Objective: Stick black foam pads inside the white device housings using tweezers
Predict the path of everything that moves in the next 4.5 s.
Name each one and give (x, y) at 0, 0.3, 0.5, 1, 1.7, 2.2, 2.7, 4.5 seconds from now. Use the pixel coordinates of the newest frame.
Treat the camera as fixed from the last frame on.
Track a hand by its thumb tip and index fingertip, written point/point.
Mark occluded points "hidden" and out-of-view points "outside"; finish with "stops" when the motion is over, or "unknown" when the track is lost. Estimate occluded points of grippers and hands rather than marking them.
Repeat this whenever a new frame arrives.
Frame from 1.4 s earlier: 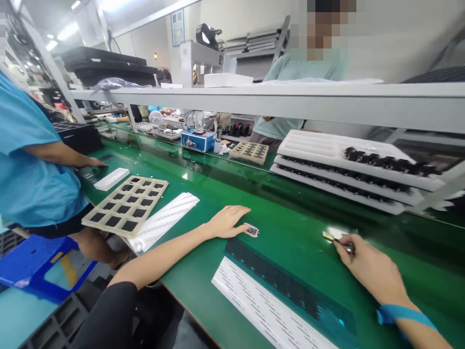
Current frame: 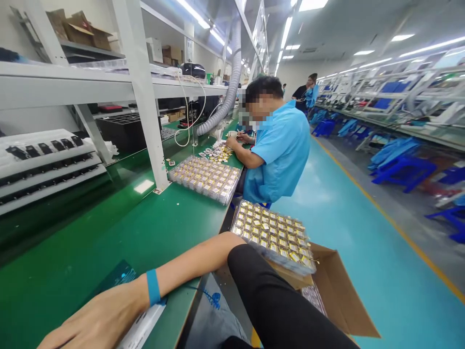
metal tweezers: hidden hidden outside outside (71, 348) outside outside (90, 287)

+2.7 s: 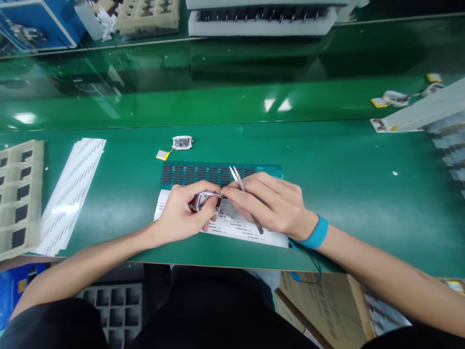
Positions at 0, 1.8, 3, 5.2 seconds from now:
metal tweezers: (246, 200) (275, 161) hidden (255, 197)
left hand: (218, 199)/(223, 200) (217, 192)/(217, 189) unknown
right hand: (235, 192)/(224, 190) (253, 156)/(250, 154) unknown

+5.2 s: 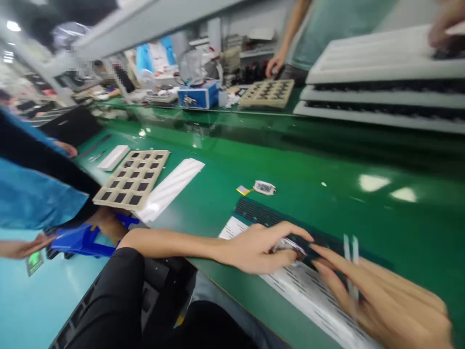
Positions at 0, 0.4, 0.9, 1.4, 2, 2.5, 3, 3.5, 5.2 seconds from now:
metal tweezers: (352, 276) (344, 278) (339, 286) (334, 281) (334, 295) (358, 301) (352, 300) outside outside
purple-sided housing with battery: (289, 249) (287, 254) (285, 258) (292, 259) (289, 261) (294, 266) (296, 267) (305, 286) hidden
left hand: (299, 258)/(309, 238) (288, 258)/(307, 239) (285, 261)/(307, 242) (286, 265)/(311, 249) (289, 260)/(299, 263) (295, 270)/(307, 270) (304, 277)/(313, 269) (300, 284)/(315, 288) unknown
right hand: (320, 261)/(310, 254) (313, 260)/(311, 257) (304, 269)/(306, 266) (325, 271)/(306, 265) (323, 281)/(306, 264) (309, 271)/(308, 270) (318, 273)/(310, 274) (425, 267)/(367, 278) (438, 240)/(412, 266)

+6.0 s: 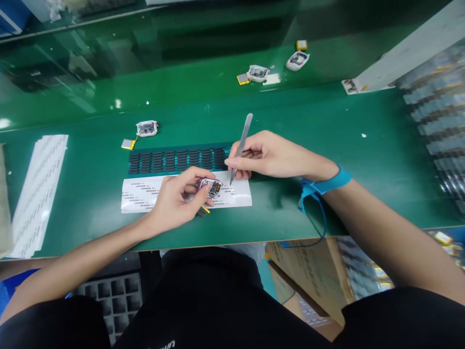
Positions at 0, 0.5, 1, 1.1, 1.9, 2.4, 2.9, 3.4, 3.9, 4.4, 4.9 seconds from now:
metal tweezers: (241, 147) (238, 154) (248, 136) (246, 143) (237, 150) (237, 151) (242, 160) (247, 159) (250, 145) (245, 151) (246, 155)
purple-sided housing with battery: (210, 188) (211, 189) (212, 191) (213, 192) (214, 194) (214, 195) (213, 197) (210, 194) (213, 189) (214, 191) (212, 193)
left hand: (213, 187)/(213, 182) (213, 187)/(215, 183) (213, 195)/(218, 183) (212, 200)/(221, 183) (211, 200)/(223, 180) (212, 199)/(222, 180) (210, 196)/(226, 188) (209, 192)/(220, 183) (211, 198)/(222, 175) (211, 199)/(223, 176) (211, 195)/(223, 179)
right hand: (220, 167)/(233, 174) (222, 175)/(234, 180) (222, 148)/(231, 162) (222, 154)/(228, 168) (211, 167)/(220, 179) (211, 167)/(219, 179) (211, 176)/(218, 189) (216, 171)/(217, 185) (220, 159)/(222, 175) (217, 165)/(219, 178) (214, 169)/(217, 183)

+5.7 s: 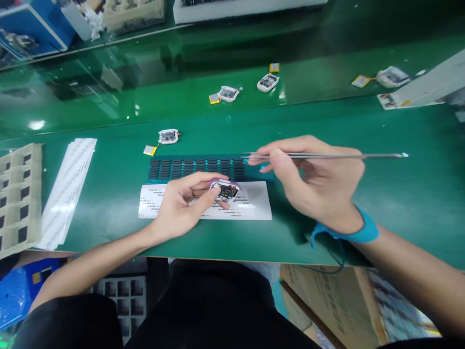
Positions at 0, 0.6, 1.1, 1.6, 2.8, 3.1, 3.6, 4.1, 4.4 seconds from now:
metal tweezers: (320, 156) (274, 148) (300, 142) (282, 208) (254, 221) (257, 221) (278, 208) (275, 191) (280, 185)
purple-sided housing with battery: (225, 190) (238, 174) (250, 228) (206, 149) (211, 162) (210, 160) (205, 153) (113, 84) (105, 99)
black foam pad: hidden (240, 158) (253, 127) (225, 163) (212, 174) hidden hidden hidden hidden
left hand: (226, 189)/(228, 183) (230, 171)/(237, 172) (232, 197)/(248, 201) (206, 152)/(199, 154) (220, 166)/(196, 176) (224, 162)/(198, 170) (223, 164)/(206, 158) (141, 104)/(136, 102) (179, 106)/(179, 98)
right hand: (269, 153)/(257, 161) (248, 156)/(245, 167) (268, 135)/(257, 131) (243, 182)/(232, 178) (226, 195)/(217, 195) (234, 197)/(215, 193) (245, 182)/(227, 171) (247, 170)/(236, 164) (251, 164)/(238, 159)

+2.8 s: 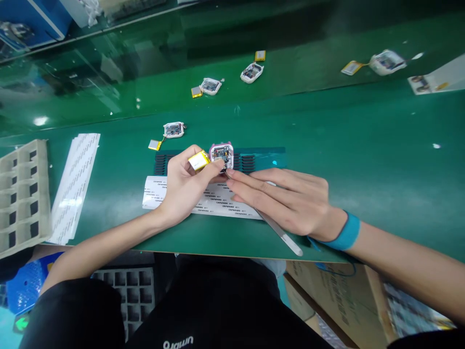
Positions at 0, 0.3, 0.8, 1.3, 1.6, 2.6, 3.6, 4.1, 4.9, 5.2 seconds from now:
metal tweezers: (269, 219) (272, 220) (297, 206) (292, 187) (298, 180) (323, 153) (289, 196) (286, 195) (293, 206) (293, 204)
purple-sided housing with battery: (222, 157) (221, 154) (218, 147) (116, 69) (108, 87) stops
white housing with battery: (211, 86) (211, 86) (211, 86) (211, 86) (211, 86) (282, 157) (272, 159) (265, 158) (281, 168) (272, 168)
left hand: (231, 161)/(205, 172) (236, 156)/(207, 165) (234, 158)/(215, 152) (144, 95)/(139, 93) (184, 97)/(183, 88) (298, 146)/(289, 141) (264, 160)/(288, 141) (261, 155)/(281, 138) (265, 164)/(293, 147) (263, 160)/(288, 147)
right hand: (237, 192)/(227, 191) (246, 194)/(226, 190) (258, 177)/(242, 167) (261, 165)/(249, 159) (266, 158)/(251, 152) (288, 147)/(297, 133) (275, 157)/(275, 153) (275, 155)/(272, 153) (277, 161)/(269, 163) (277, 159)/(273, 161)

